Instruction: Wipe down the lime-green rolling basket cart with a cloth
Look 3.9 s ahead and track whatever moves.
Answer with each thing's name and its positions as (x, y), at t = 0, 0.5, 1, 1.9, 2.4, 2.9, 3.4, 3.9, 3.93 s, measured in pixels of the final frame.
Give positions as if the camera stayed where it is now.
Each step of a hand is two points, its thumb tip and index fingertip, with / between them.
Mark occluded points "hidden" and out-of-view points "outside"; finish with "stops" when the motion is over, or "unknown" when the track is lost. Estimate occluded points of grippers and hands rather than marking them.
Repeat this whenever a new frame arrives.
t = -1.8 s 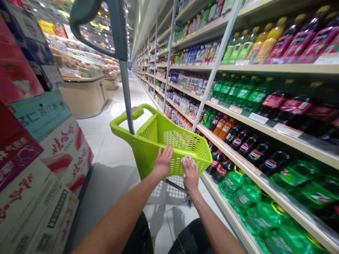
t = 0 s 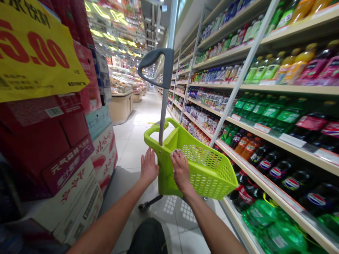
small crumpled white cloth: (176, 153) (164, 149) (168, 159) (204, 181) (215, 186) (230, 182) (206, 166) (162, 112) (164, 103)
left hand: (155, 165)/(154, 149) (153, 170)/(157, 155) (153, 162)/(160, 149) (183, 174)/(191, 165) (190, 176)/(197, 168) (190, 176)/(197, 168) (159, 155)/(163, 144) (145, 155)/(153, 141) (145, 155)/(153, 141)
right hand: (177, 168)/(171, 159) (162, 161)/(158, 154) (167, 168)/(163, 163) (206, 191)/(197, 181) (219, 198)/(209, 185) (232, 201)/(224, 185) (208, 179)/(202, 166) (167, 118)/(157, 111) (168, 115)/(159, 107)

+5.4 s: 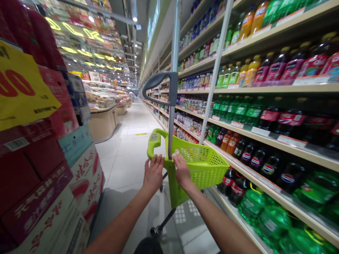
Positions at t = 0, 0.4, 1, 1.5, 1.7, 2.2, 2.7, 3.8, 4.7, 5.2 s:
lime-green rolling basket cart: (189, 165) (189, 163) (185, 159) (179, 160) (177, 161) (177, 159) (176, 161) (179, 160) stops
small crumpled white cloth: (176, 155) (183, 156) (181, 159) (195, 155) (182, 152) (185, 147) (188, 158) (166, 152) (151, 153) (163, 151)
left hand: (158, 172)/(165, 158) (163, 165)/(166, 155) (172, 167)/(173, 160) (177, 159)/(174, 151) (179, 163)/(179, 154) (184, 152)/(184, 145) (185, 161)/(187, 156) (163, 154)/(168, 149) (152, 151)/(151, 149) (168, 153)/(166, 148)
right hand: (179, 165)/(174, 155) (186, 170)/(180, 159) (180, 172)/(174, 161) (197, 167)/(189, 157) (188, 167)/(178, 157) (184, 153)/(185, 142) (188, 170)/(191, 149) (194, 166)/(193, 155) (197, 165)/(195, 156) (197, 164)/(196, 156)

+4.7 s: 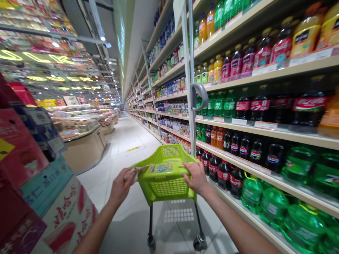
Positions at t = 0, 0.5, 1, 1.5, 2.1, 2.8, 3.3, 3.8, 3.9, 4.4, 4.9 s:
small crumpled white cloth: (133, 174) (148, 168) (167, 165) (179, 167) (177, 163) (160, 162) (139, 168) (127, 169) (136, 170) (140, 170) (141, 167)
left hand: (134, 172)/(134, 169) (153, 168)/(151, 163) (170, 169)/(173, 165) (177, 172)/(180, 164) (177, 173)/(181, 166) (161, 170)/(164, 163) (141, 175)/(144, 167) (130, 178)/(133, 168) (134, 178)/(138, 168) (139, 175)/(140, 168) (142, 172)/(144, 164)
right hand: (185, 173)/(182, 164) (185, 172)/(183, 164) (185, 170)/(184, 157) (179, 172)/(179, 158) (183, 172)/(184, 157) (205, 164)/(206, 153) (189, 169)/(186, 163) (191, 169)/(187, 163) stops

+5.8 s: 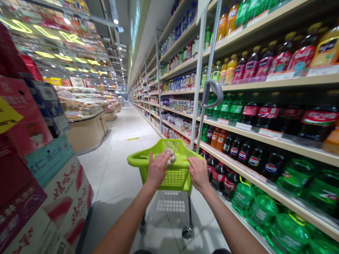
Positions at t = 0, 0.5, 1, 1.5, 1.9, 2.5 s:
small crumpled white cloth: (169, 156) (183, 158) (181, 162) (198, 160) (198, 160) (202, 154)
left hand: (165, 162)/(172, 155) (183, 165)/(188, 154) (165, 168)/(165, 156) (169, 168)/(168, 156) stops
right hand: (190, 166)/(186, 159) (191, 163)/(189, 154) (183, 167)/(179, 163) (196, 158)/(193, 155) (199, 163)/(195, 157) (202, 157)/(199, 150)

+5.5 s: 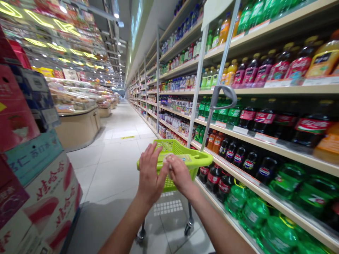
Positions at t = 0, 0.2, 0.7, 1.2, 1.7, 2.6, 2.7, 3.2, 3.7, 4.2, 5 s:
lime-green rolling basket cart: (171, 166) (170, 167) (172, 166) (172, 166) (172, 170) (166, 188) (166, 189) (167, 188) (168, 191) (169, 190) (159, 191)
small crumpled white cloth: (169, 160) (183, 156) (194, 156) (192, 157) (188, 156) (180, 168) (192, 164) (182, 165) (173, 168) (166, 175) (177, 177)
left hand: (162, 162)/(160, 151) (160, 165)/(158, 158) (164, 168)/(161, 162) (165, 170)/(163, 163) (166, 170)/(164, 163) (163, 184)/(160, 174) (163, 185)/(160, 174) (161, 185)/(157, 171) (163, 188)/(159, 179) (161, 186)/(157, 174) (174, 188)/(164, 172)
right hand: (176, 167)/(169, 158) (185, 162)/(180, 154) (192, 160)/(188, 152) (191, 161)/(187, 152) (189, 159)/(186, 152) (184, 172)/(179, 169) (189, 169)/(184, 166) (177, 171)/(176, 168) (175, 175)/(170, 171) (171, 183)/(164, 179) (178, 188)/(173, 182)

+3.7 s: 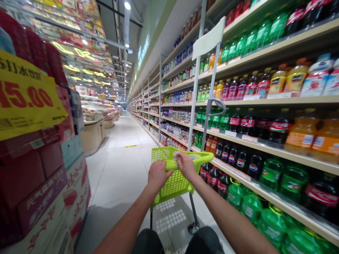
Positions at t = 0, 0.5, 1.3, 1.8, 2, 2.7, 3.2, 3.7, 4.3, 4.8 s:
lime-green rolling basket cart: (174, 173) (174, 173) (167, 174) (167, 179) (166, 180) (165, 180) (166, 181) (167, 181) (171, 181) (174, 181)
small crumpled white cloth: (177, 156) (172, 161) (180, 162) (191, 163) (186, 166) (198, 175) (196, 181) (187, 171) (190, 173) (197, 171)
left hand: (170, 170)/(167, 165) (169, 170)/(165, 162) (178, 174)/(170, 163) (177, 182)/(178, 167) (176, 185)/(178, 169) (179, 188)/(180, 170) (180, 189)/(181, 171) (170, 190)/(170, 173) (177, 185)/(177, 173) (193, 173)/(195, 170)
right hand: (178, 161)/(174, 158) (176, 166)/(171, 163) (181, 169)/(177, 165) (191, 168)/(188, 166) (191, 169)/(187, 166) (202, 182)/(196, 179) (201, 187)/(194, 182) (193, 175)/(188, 173) (189, 173)/(185, 169) (209, 171)/(205, 160)

